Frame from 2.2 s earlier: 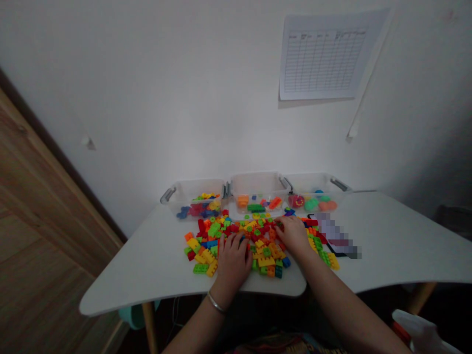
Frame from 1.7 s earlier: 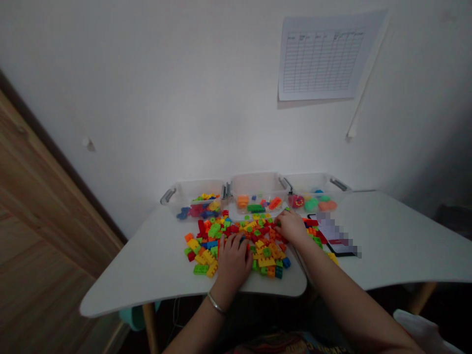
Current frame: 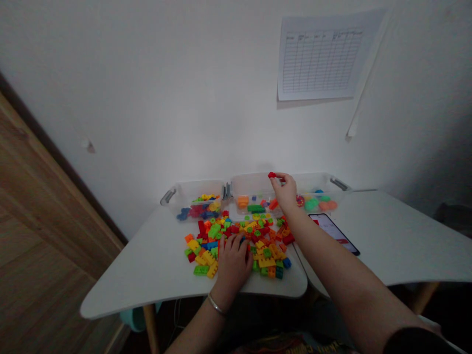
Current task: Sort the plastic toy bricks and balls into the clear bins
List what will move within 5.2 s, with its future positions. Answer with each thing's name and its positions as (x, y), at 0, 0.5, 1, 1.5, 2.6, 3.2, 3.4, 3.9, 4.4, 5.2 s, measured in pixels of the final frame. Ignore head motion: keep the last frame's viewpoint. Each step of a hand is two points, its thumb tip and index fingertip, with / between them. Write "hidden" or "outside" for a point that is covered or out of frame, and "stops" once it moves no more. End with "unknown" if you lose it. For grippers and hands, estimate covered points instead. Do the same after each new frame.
small red brick: (272, 175) (269, 184) (263, 203) stops
small orange brick: hidden hidden hidden hidden hidden (277, 228) (276, 227) (278, 216) (285, 188) (276, 184)
right hand: (272, 177)/(274, 176) (270, 185)/(270, 181) (275, 192)/(274, 186) (274, 228)/(271, 228) (276, 228)/(275, 228) (275, 230)/(276, 230) (274, 229)/(275, 230) (278, 219)/(277, 220) (285, 191)/(286, 185) (272, 188)/(274, 184)

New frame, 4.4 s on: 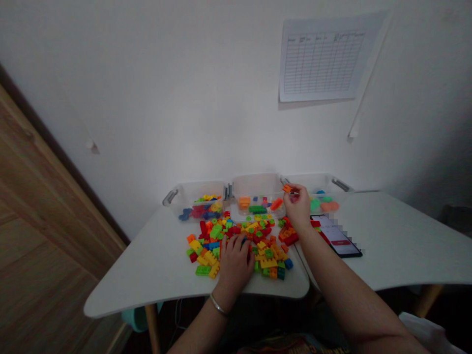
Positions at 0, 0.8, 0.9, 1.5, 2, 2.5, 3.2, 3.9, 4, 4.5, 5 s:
small orange brick: (287, 189) (278, 185) (278, 185) hidden hidden hidden hidden hidden hidden hidden hidden
right hand: (287, 192)/(288, 185) (273, 189)/(275, 184) (274, 189)/(275, 184) (283, 204)/(281, 201) (283, 231)/(281, 229) (284, 230)/(280, 226) (276, 232)/(276, 229) (276, 232)/(277, 228) (276, 232)/(277, 226) (277, 232)/(278, 229) (280, 226)/(280, 223)

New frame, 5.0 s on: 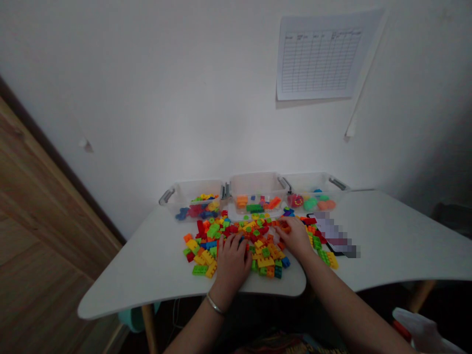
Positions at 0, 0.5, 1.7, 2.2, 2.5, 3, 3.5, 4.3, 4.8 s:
small orange brick: (281, 224) (279, 180) hidden hidden hidden hidden hidden hidden hidden
small orange brick: hidden (269, 239) (269, 239) (271, 237) (272, 236) (275, 233) (277, 226) (275, 180) (274, 184)
right hand: (277, 225)/(278, 222) (280, 181)/(282, 179) (272, 200)/(270, 197) (273, 236)/(267, 235) (275, 232)/(269, 229) (273, 233)/(271, 232) (275, 228)/(273, 224) (276, 182)/(276, 179) (272, 187)/(273, 184)

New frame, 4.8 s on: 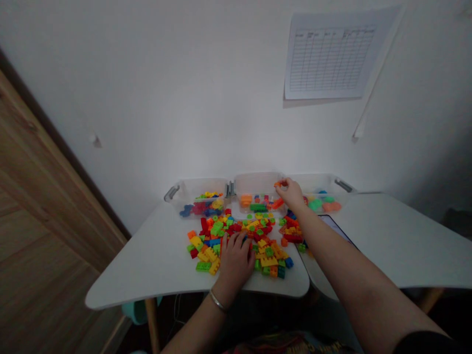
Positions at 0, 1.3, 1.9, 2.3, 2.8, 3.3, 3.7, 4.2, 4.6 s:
small lime green brick: (282, 222) hidden (283, 227) (284, 226) (282, 224) (282, 224) (285, 220) (284, 179) (277, 184)
right hand: (277, 186)/(278, 184) (274, 229)/(270, 227) (277, 227)/(278, 219) (279, 225)/(279, 222) (278, 224)/(277, 220) (280, 224)/(278, 221) (282, 220)/(281, 218) (285, 182)/(285, 182) (276, 186)/(274, 183)

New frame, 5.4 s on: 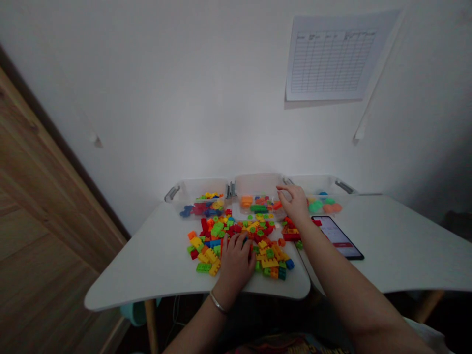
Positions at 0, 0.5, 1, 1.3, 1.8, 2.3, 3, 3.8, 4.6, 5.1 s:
small white brick: (278, 225) (278, 225) (278, 225) (278, 226) (277, 227) (282, 222) (281, 173) hidden hidden hidden
right hand: (279, 192)/(276, 189) (278, 229)/(277, 223) (279, 226)/(277, 223) (278, 227)/(276, 223) (279, 229)/(276, 223) (281, 225)/(281, 220) (278, 175)/(280, 170) (278, 179)/(276, 178) (280, 239)/(275, 234) (279, 237)/(274, 232)

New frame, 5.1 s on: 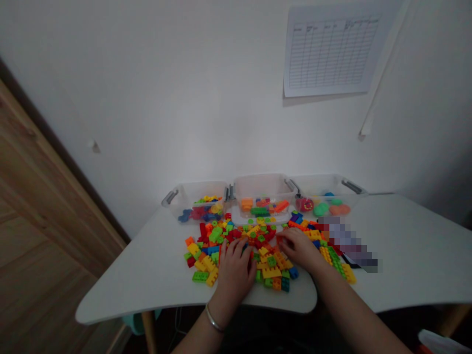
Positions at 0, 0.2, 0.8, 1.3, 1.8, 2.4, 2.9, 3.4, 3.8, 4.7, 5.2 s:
small orange brick: (282, 241) (282, 236) (298, 190) (270, 180) (271, 183) hidden hidden hidden hidden hidden hidden
small lime green brick: hidden hidden hidden hidden hidden hidden hidden (277, 230) (280, 226) (275, 232) (234, 198)
left hand: (252, 259)/(255, 249) (252, 259)/(255, 249) (252, 259)/(255, 249) (252, 259)/(255, 249) (252, 260)/(255, 249) (252, 259)/(255, 249) (253, 260)/(255, 249) (253, 260)/(255, 249) (252, 257)/(255, 246) (277, 235)/(277, 229) (237, 203)/(234, 196)
right hand: (281, 242)/(276, 237) (282, 238)/(277, 232) (297, 197)/(297, 188) (268, 182)/(267, 178) (268, 186)/(267, 183) (279, 199)/(275, 192) (278, 231)/(271, 225) (279, 232)/(274, 228) (282, 229)/(279, 225) (278, 233)/(276, 231) (280, 231)/(277, 227)

